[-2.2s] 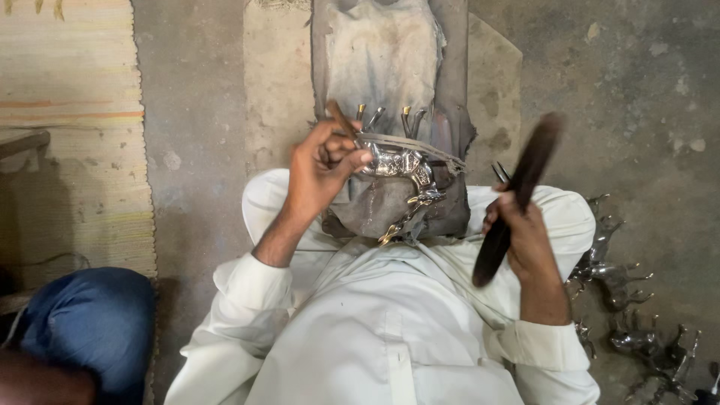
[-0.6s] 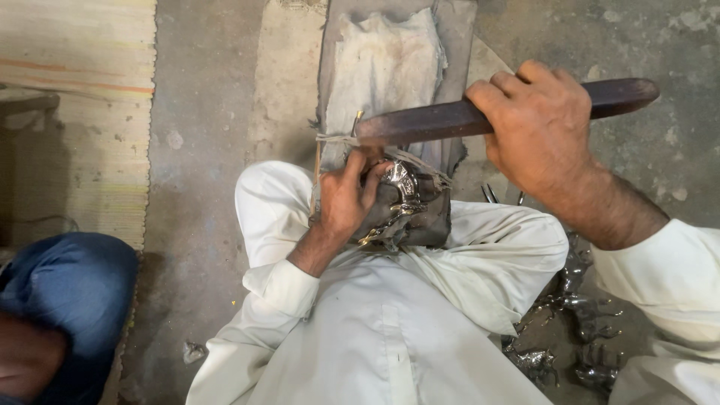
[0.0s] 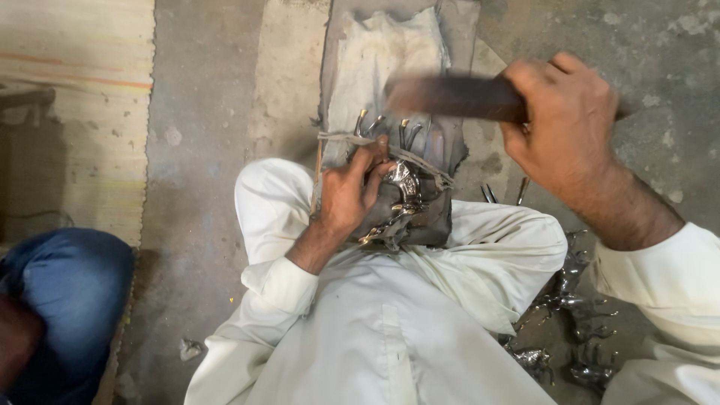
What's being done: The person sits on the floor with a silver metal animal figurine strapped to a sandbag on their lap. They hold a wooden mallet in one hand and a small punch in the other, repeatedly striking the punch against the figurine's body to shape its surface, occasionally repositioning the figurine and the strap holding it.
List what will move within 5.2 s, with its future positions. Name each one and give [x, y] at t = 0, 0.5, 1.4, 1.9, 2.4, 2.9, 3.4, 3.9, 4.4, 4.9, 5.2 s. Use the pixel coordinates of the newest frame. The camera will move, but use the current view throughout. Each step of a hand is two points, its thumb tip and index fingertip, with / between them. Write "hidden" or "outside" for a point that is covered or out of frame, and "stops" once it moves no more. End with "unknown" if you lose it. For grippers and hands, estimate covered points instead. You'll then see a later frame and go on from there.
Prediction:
dark wooden mallet: [509, 100] [529, 113] [535, 126] [537, 111] [517, 139] [525, 135] [524, 128] [543, 131] [521, 143] [526, 160] [520, 157]
small punch: [381, 149] [386, 154] [392, 155] [392, 155] [389, 157] [391, 155] [399, 154] [405, 155] [407, 155] [409, 157] [413, 156]
left hand: [388, 164]/[379, 145] [390, 166]/[386, 147] [391, 171]/[394, 150] [387, 172]/[392, 148] [386, 172]/[385, 148] [391, 168]/[389, 151] [384, 170]/[400, 146] [385, 173]/[402, 145] [389, 172]/[399, 149] stops
right hand: [508, 114]/[508, 92] [519, 116]/[514, 107] [524, 134]/[518, 117] [525, 123]/[535, 111] [512, 151]/[510, 130] [515, 138]/[509, 124] [525, 138]/[524, 121] [528, 145]/[544, 121] [525, 153]/[523, 135] [521, 164]/[518, 144] [521, 166]/[526, 148]

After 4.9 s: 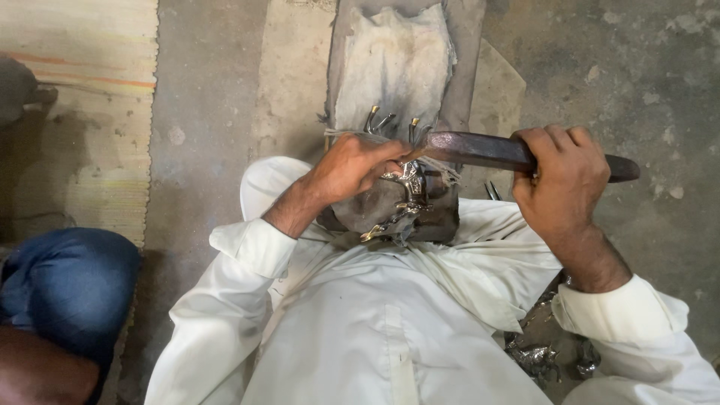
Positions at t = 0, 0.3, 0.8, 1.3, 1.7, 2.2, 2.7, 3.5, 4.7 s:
dark wooden mallet: [529, 156] [523, 153] [549, 161] [507, 167] [521, 153] [525, 149] [525, 144] [573, 127] [527, 149]
left hand: [391, 171]/[408, 149] [397, 170]/[408, 149] [399, 173]/[412, 150] [402, 167]/[405, 144] [403, 168]/[406, 147] [399, 166]/[407, 147] [401, 170]/[410, 150] [393, 168]/[411, 151] [406, 175]/[415, 152]
right hand: [524, 161]/[521, 140] [524, 162]/[529, 145] [522, 160]/[550, 147] [487, 176]/[505, 158] [522, 161]/[518, 135] [523, 156]/[520, 133] [525, 156]/[529, 139] [531, 150]/[553, 136] [523, 160]/[531, 139]

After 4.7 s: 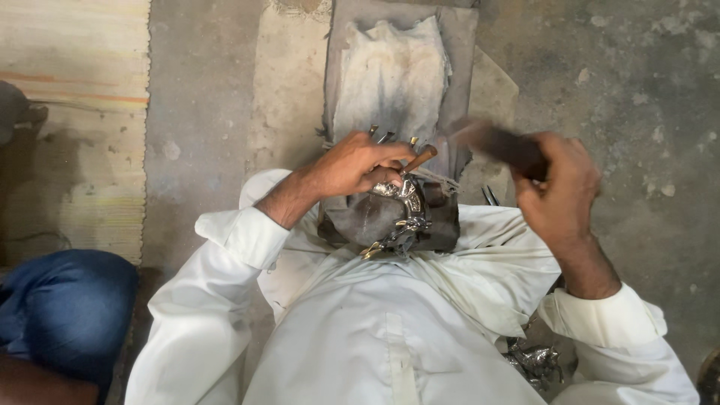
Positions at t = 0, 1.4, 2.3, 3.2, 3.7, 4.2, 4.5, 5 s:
dark wooden mallet: [522, 154] [523, 167] [474, 233] [498, 162] [507, 154] [534, 147] [500, 174] [502, 181]
small punch: [417, 161] [417, 161] [325, 148] [412, 153] [416, 156] [422, 163] [423, 165] [427, 168]
left hand: [403, 183]/[411, 160] [403, 188]/[413, 161] [341, 177]/[336, 152] [400, 176]/[401, 155] [399, 179]/[407, 157] [406, 185]/[412, 164] [406, 187]/[415, 167] [405, 191]/[417, 169]
right hand: [519, 165]/[525, 145] [509, 177]/[527, 160] [460, 232]/[455, 221] [483, 175]/[497, 166] [487, 164]/[507, 161] [497, 163]/[514, 160] [499, 183]/[505, 171] [501, 191]/[509, 179]

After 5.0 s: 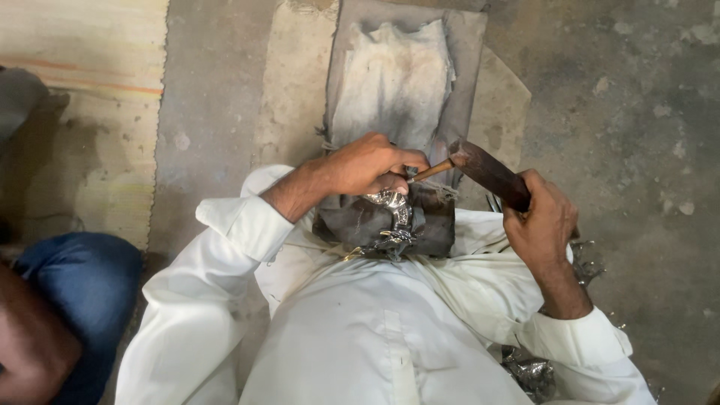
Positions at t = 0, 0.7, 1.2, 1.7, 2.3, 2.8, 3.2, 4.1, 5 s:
dark wooden mallet: [510, 189] [514, 195] [529, 196] [458, 203] [466, 207] [486, 116] [488, 108] [510, 132] [512, 144]
small punch: [431, 171] [432, 177] [431, 178] [354, 129] [391, 139] [397, 139] [400, 142] [407, 143] [411, 151]
left hand: [408, 193]/[421, 172] [408, 197]/[426, 176] [408, 197]/[428, 176] [364, 162]/[365, 137] [396, 171]/[396, 144] [398, 170]/[392, 143] [398, 172]/[393, 147] [401, 174]/[402, 152] [403, 182]/[408, 155]
right hand: [509, 199]/[517, 187] [509, 203]/[522, 191] [505, 200]/[526, 194] [434, 219]/[446, 202] [445, 226]/[449, 209] [475, 140]/[490, 109] [485, 130]/[489, 95] [498, 148]/[496, 120] [510, 163]/[509, 143]

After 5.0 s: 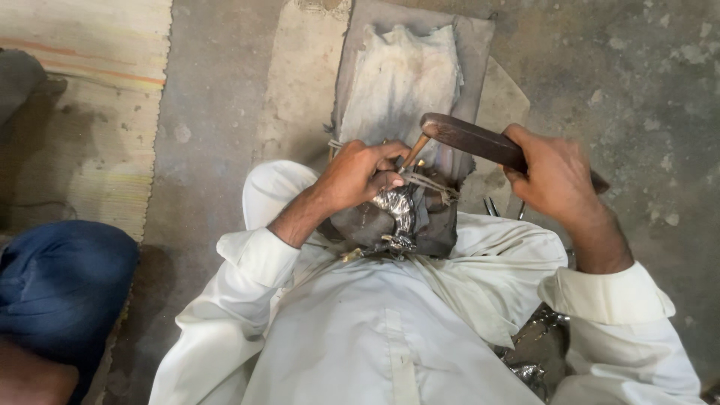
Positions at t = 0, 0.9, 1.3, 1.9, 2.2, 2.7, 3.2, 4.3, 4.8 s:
dark wooden mallet: [511, 151] [482, 177] [444, 198] [500, 145] [513, 150] [509, 137] [510, 147] [514, 173] [520, 171]
small punch: [413, 154] [361, 131] [366, 143] [411, 154] [410, 153] [413, 155] [412, 158] [409, 178] [411, 179]
left hand: [404, 184]/[410, 157] [371, 163]/[369, 141] [374, 177]/[375, 151] [403, 183]/[405, 159] [404, 185]/[405, 161] [404, 185]/[408, 161] [401, 187]/[406, 163] [395, 198]/[404, 176] [397, 198]/[404, 177]
right hand: [508, 170]/[509, 150] [481, 199]/[493, 182] [423, 218]/[432, 199] [483, 163]/[501, 149] [506, 163]/[505, 135] [497, 160]/[514, 147] [504, 161]/[513, 142] [512, 184]/[512, 165] [520, 184]/[524, 163]

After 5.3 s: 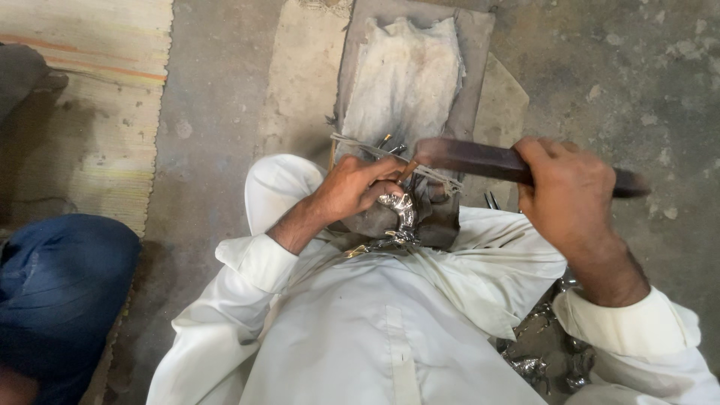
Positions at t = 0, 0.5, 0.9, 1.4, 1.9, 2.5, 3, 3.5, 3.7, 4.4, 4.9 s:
dark wooden mallet: [529, 168] [495, 163] [477, 126] [518, 111] [510, 118] [512, 116] [490, 85] [464, 84] [476, 82] [461, 126] [442, 182]
small punch: [406, 172] [368, 169] [370, 170] [374, 170] [375, 171] [365, 166] [361, 161] [367, 160] [369, 158] [331, 153] [354, 147]
left hand: [399, 193]/[404, 169] [389, 184]/[373, 180] [391, 181]/[373, 181] [392, 182]/[376, 174] [395, 184]/[381, 174] [386, 179]/[369, 175] [383, 176]/[367, 172] [387, 179]/[373, 171] [388, 177]/[375, 169] [359, 172]/[347, 160] [361, 162]/[354, 136]
right hand: [521, 178]/[520, 156] [484, 179]/[489, 158] [470, 137]/[464, 110] [489, 124]/[471, 108] [496, 137]/[473, 108] [496, 135]/[476, 107] [451, 102]/[440, 87] [455, 111]/[433, 75] [461, 104]/[437, 76] [464, 150]/[467, 127] [420, 211]/[443, 165]

